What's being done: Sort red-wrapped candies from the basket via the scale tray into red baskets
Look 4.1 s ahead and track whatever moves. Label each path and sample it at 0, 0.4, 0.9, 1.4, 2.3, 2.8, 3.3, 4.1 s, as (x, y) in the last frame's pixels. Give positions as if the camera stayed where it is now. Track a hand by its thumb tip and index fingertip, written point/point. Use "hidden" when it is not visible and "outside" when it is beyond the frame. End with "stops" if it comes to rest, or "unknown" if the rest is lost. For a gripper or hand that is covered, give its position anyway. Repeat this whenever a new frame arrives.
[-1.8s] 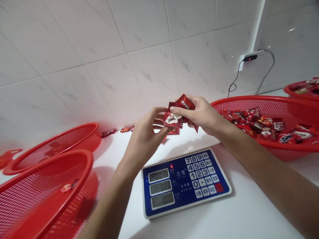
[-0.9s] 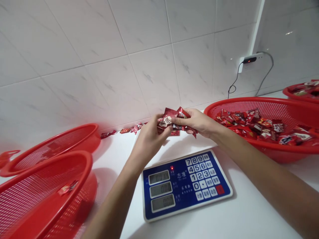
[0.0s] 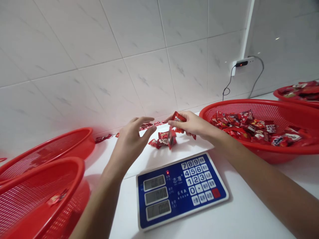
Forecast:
handful of red-wrapped candies: (180, 123) (181, 117) (174, 119) (176, 128) hidden hidden hidden hidden
red candy packet with colorful cartoon print: hidden hidden hidden hidden hidden hidden (235, 100) (170, 128)
left hand: (156, 127)/(155, 122) (165, 141)/(165, 138) (173, 127)/(165, 126) (164, 127)/(162, 126) (157, 129)/(159, 129) (161, 135)/(159, 136) (148, 130)/(151, 133) (144, 119)/(145, 116)
right hand: (167, 124)/(166, 124) (165, 118)/(166, 119) (156, 109)/(161, 120) (159, 116)/(168, 128) unknown

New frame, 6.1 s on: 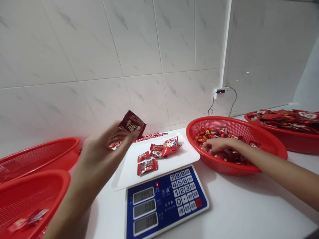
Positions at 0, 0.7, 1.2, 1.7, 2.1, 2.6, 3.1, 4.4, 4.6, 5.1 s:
dark maroon candy packet: (132, 125) (119, 123) (124, 125) (130, 126) (121, 125) (123, 127) (151, 127) (153, 147) (154, 154) hidden
orange-red candy packet with gold print: hidden hidden hidden hidden hidden hidden (157, 145) (166, 137) stops
left hand: (135, 135)/(136, 125) (125, 133)/(125, 121) unknown
right hand: (209, 152)/(207, 152) (179, 121)/(179, 121) (204, 138)/(196, 136) (198, 146)/(198, 146) (204, 132)/(201, 132) (161, 133)/(162, 136) (153, 131)/(149, 139) (161, 127)/(159, 132) (161, 128)/(159, 132) (161, 130)/(160, 133)

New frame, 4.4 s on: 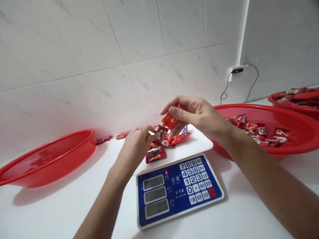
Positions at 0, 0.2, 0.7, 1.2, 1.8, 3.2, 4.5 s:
red candy packet with dark silver label: (156, 155) (156, 155) (156, 155) (156, 155) (156, 155) (156, 155) (162, 152)
dark maroon candy packet: (160, 134) (161, 141) hidden hidden (164, 128) (179, 124) hidden
orange-red candy packet with gold print: (171, 119) (171, 119) (171, 119) (171, 135) hidden (172, 142) hidden
left hand: (155, 135)/(156, 137) (156, 131)/(155, 132) (163, 137)/(159, 132) (155, 134)/(150, 127) (169, 139)/(170, 127) (169, 130)/(161, 119) (175, 146)/(175, 134)
right hand: (165, 108)/(164, 115) (165, 108)/(163, 115) (166, 111)/(165, 116) (163, 127)/(162, 130) (148, 132)/(148, 127) (161, 120)/(165, 131) (204, 109)/(201, 106)

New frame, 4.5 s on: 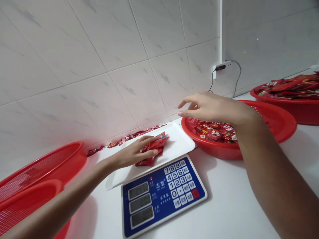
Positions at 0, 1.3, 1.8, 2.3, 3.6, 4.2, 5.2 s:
red candy packet with colorful cartoon print: (159, 141) hidden hidden (28, 228) stops
handful of red and white candy packets: hidden hidden hidden (213, 132) (154, 140) (158, 139) (159, 145)
white and red candy packet: hidden hidden hidden hidden (143, 139) (128, 156) (128, 156)
bright red candy packet with black lettering: hidden hidden hidden hidden hidden (133, 133) (144, 155)
right hand: (179, 113)/(179, 110) (174, 125)/(176, 120) (215, 138)/(206, 131) (220, 135)/(211, 136) (135, 131)/(138, 133) (133, 127)/(132, 131) (127, 138)/(140, 146)

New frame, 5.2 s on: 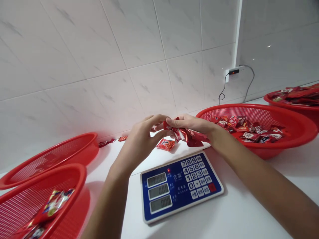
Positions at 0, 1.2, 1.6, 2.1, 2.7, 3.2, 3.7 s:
handful of red and white candy packets: (185, 135) (179, 128) (174, 126) (168, 124) (179, 120) (178, 120) (170, 125)
dark red candy packet with gold lettering: hidden hidden hidden (155, 122) (154, 133) (160, 138) (160, 138)
left hand: (171, 131)/(171, 126) (178, 127)/(176, 139) (172, 130)/(172, 131) (154, 121)/(153, 120) (148, 133)/(148, 135) (144, 124)/(144, 123) (162, 129)/(160, 134)
right hand: (162, 124)/(168, 134) (167, 111)/(169, 116) (167, 112)/(172, 120) (164, 121)/(168, 129) (173, 116)/(178, 120) (172, 114)/(178, 120) (159, 123)/(163, 128)

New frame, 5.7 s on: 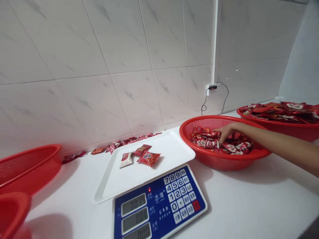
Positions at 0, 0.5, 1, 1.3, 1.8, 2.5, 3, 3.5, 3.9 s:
handful of assorted red candies: hidden (214, 132) (177, 123) (162, 145) (163, 148) (173, 144) (178, 136) (177, 138) (165, 141)
red candy packet with silver edge: hidden hidden (171, 123) (146, 135) (145, 140) (149, 135) (157, 150) (157, 150) hidden
right hand: (222, 141)/(215, 134) (219, 136)/(211, 129) (173, 135)/(169, 126) (144, 154)/(144, 138) (144, 147)/(143, 141) (153, 137)/(156, 138) (159, 121)/(158, 117) (159, 122)/(158, 117) (155, 123)/(156, 118)

